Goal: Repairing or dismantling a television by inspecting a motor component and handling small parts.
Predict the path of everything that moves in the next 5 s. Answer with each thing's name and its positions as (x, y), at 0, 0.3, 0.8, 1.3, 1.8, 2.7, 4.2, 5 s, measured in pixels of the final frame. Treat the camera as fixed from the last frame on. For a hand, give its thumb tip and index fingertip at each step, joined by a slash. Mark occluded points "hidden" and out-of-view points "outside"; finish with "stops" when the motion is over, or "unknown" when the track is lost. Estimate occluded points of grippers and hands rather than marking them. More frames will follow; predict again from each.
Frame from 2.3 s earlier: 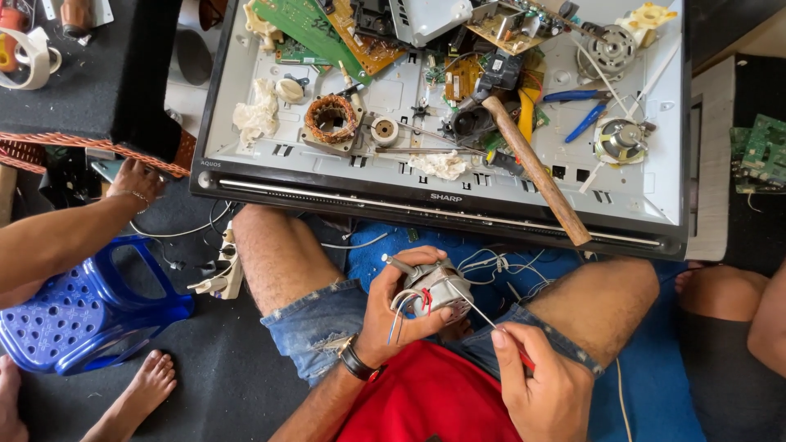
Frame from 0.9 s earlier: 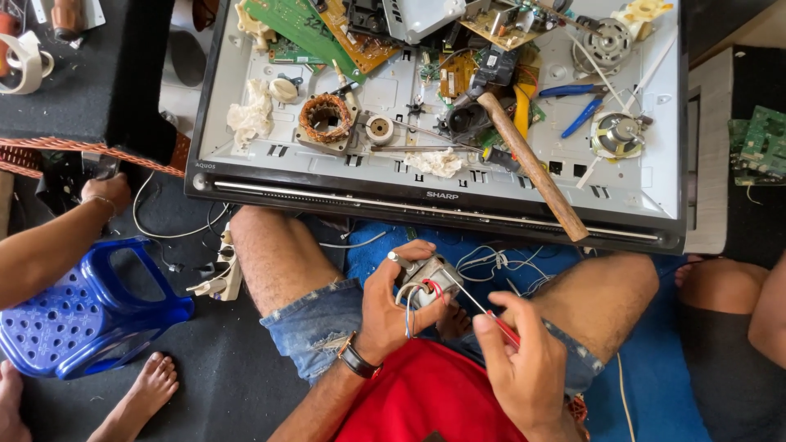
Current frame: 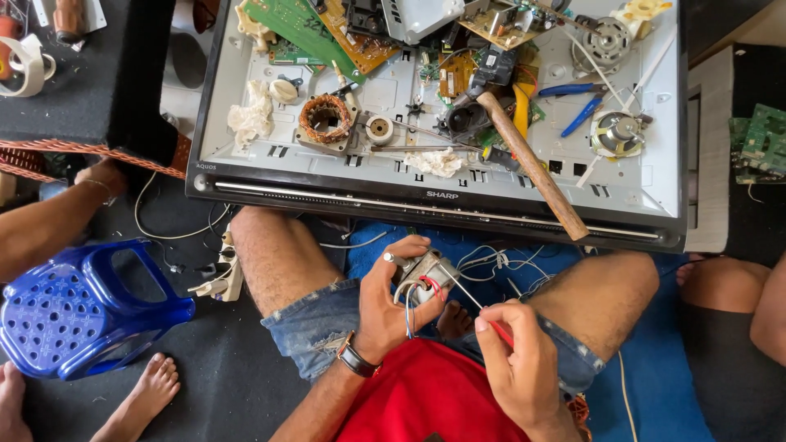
silver motor with red wires: (427, 279) (427, 276) (427, 275) (429, 272) (440, 252) (422, 110) stops
red-handled screwdriver: (489, 317) (492, 313) (494, 305) (495, 306) (514, 287) (470, 129) (479, 135) (467, 128)
left hand: (445, 298)/(424, 253) (444, 297)/(424, 250) (443, 296)/(424, 250) (444, 292)/(426, 246) (458, 276)/(442, 228) (442, 121)/(427, 75) (443, 128)/(431, 82) (441, 127)/(431, 84)
right hand: (481, 327)/(489, 314) (485, 318)/(490, 302) (496, 305)/(498, 303) (487, 316)/(501, 297) (508, 293)/(521, 284) (474, 130)/(478, 135) (480, 131)/(481, 139) (476, 130)/(471, 154)

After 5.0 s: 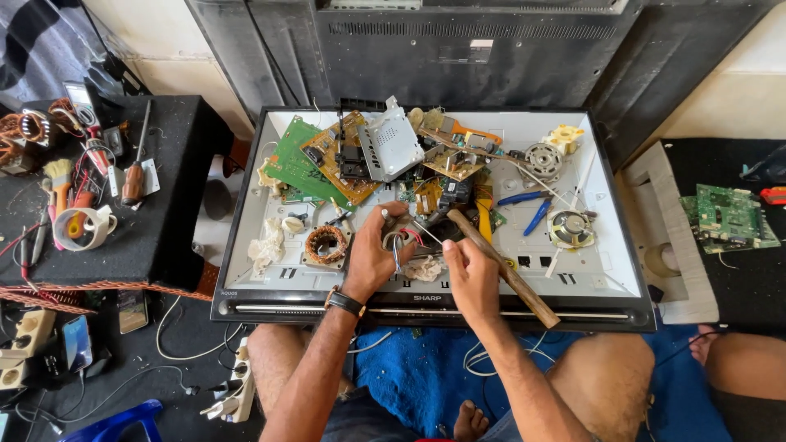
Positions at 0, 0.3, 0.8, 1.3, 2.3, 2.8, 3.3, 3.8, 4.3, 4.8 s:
silver motor with red wires: (400, 237) (398, 236) (403, 237) (399, 240) (399, 239) (398, 226) (383, 227) (389, 218) stops
red-handled screwdriver: (442, 243) (442, 246) (440, 240) (435, 242) (430, 239) hidden hidden hidden hidden (540, 368)
left hand: (418, 247)/(405, 217) (418, 246)/(404, 215) (419, 247)/(407, 213) (417, 242)/(403, 212) (416, 241)/(401, 211) (407, 230)/(390, 195) (368, 217)/(370, 199) stops
right hand: (449, 245)/(450, 263) (441, 249)/(446, 262) (446, 245)/(449, 264) (436, 244)/(439, 259) (435, 244)/(438, 269) (448, 331)/(458, 354) outside (646, 441)/outside (553, 361)/(565, 368) (550, 374)/(565, 374)

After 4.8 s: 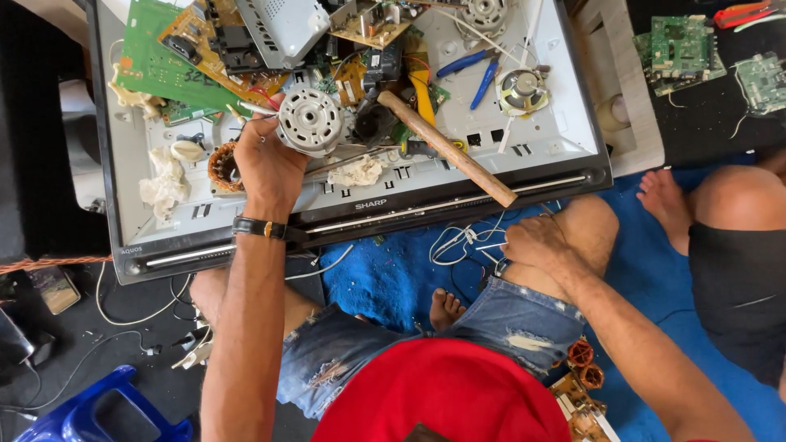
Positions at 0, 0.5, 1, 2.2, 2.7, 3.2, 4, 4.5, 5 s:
silver motor with red wires: (308, 122) (311, 123) (321, 120) (332, 143) (336, 142) (338, 161) stops
red-handled screwdriver: (497, 246) (491, 248) (471, 249) (425, 271) (520, 287) hidden hidden hidden (644, 260)
left hand: (271, 124)/(277, 94) (276, 124)/(280, 94) (278, 118)/(289, 93) (290, 115)/(304, 110) (303, 124)/(313, 110) (310, 127)/(328, 126) stops
right hand: (507, 249)/(521, 245) (502, 249)/(514, 248) (476, 253)/(490, 256) (431, 277)/(437, 281) (534, 296)/(525, 287) (531, 269)/(544, 273) (550, 272)/(575, 271) (532, 267)/(526, 276) (627, 252)/(619, 255)

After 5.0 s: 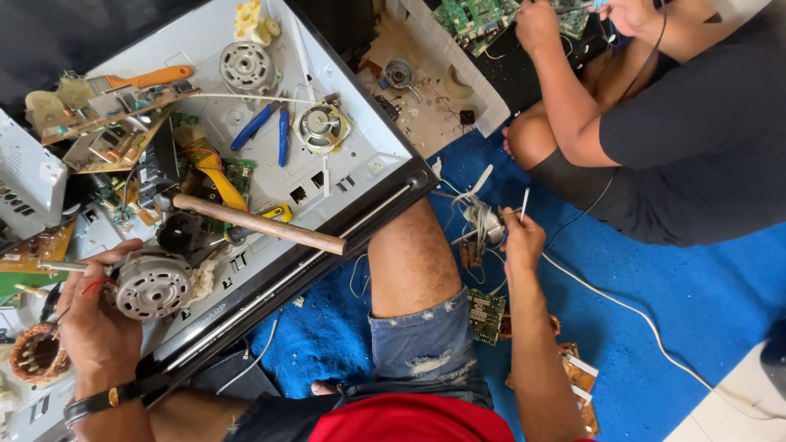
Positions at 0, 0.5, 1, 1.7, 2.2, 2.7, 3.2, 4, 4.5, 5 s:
red-handled screwdriver: (523, 211) (533, 205) (521, 206) (560, 191) (627, 130) (304, 75) (276, 86) (369, 91) (416, 93) (468, 140)
metal motor with white and blue wires: (488, 223) (497, 227) (497, 231) (523, 216) (542, 168) (298, 118) (277, 119) (252, 119) stops
left hand: (98, 269)/(113, 262) (98, 266)/(111, 262) (102, 269)/(112, 260) (101, 267)/(112, 259) (107, 262)/(120, 258) (97, 260)/(120, 250) (105, 252)/(130, 243) (112, 252)/(138, 241) (111, 252)/(135, 242) (105, 256)/(123, 249)
right hand: (507, 211)/(503, 216) (513, 211)/(511, 211) (509, 213)/(515, 212) (541, 198)/(552, 197) (569, 115)/(578, 125) (281, 89)/(301, 86) (263, 97)/(295, 115) (330, 122)/(344, 67) (408, 102)/(415, 78) (462, 157)/(465, 149)

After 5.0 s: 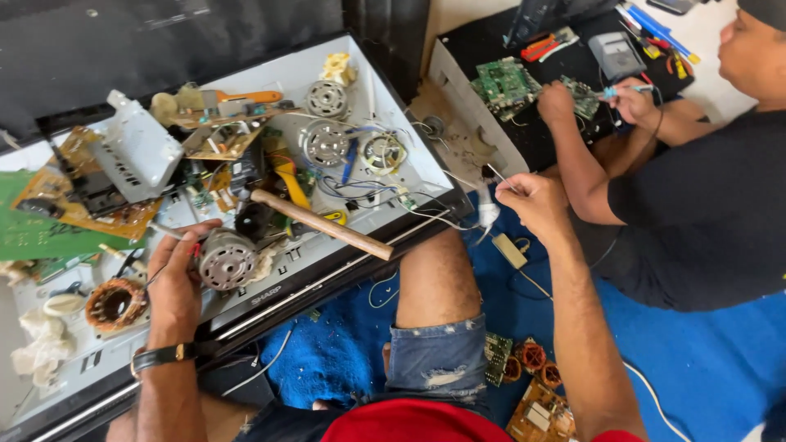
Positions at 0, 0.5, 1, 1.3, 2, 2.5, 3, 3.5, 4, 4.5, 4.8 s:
red-handled screwdriver: (506, 182) (480, 201) hidden hidden hidden (381, 61) (318, 24) (309, 55) (383, 70) (328, 42) (343, 18)
metal motor with white and blue wires: (324, 142) (324, 142) (324, 142) (324, 142) (324, 142) (350, 182) (335, 170) (332, 164) (333, 160) (324, 185) (341, 177)
right hand: (499, 196)/(501, 190) (483, 211)/(478, 207) (514, 196)/(516, 187) (490, 144)/(493, 131) (385, 183)/(388, 177) (371, 86)/(374, 85) (307, 77)/(301, 59) (304, 93)/(297, 82) (387, 108)/(375, 94) (328, 90)/(313, 66) (352, 54)/(341, 46)

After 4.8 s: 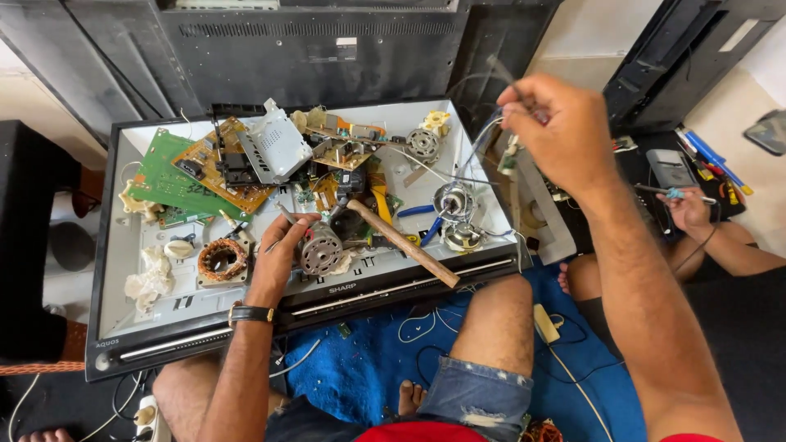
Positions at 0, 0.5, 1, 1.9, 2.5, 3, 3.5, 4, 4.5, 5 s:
red-handled screwdriver: (513, 87) (517, 134) (520, 164) (509, 206) (503, 230) (488, 231) (508, 211) (532, 186) (465, 110) hidden
metal motor with white and blue wires: (454, 201) (455, 201) (452, 203) (454, 196) (454, 196) (454, 196) (454, 196) (470, 206) (439, 163) (429, 156)
right hand: (509, 112)/(504, 105) (509, 128)/(514, 115) (500, 184)/(503, 174) (534, 213)/(524, 206) (493, 240)/(500, 244) (481, 239)/(490, 236) (495, 213)/(502, 236) (529, 187)/(519, 209) (468, 116)/(467, 120) (498, 200)/(486, 203)

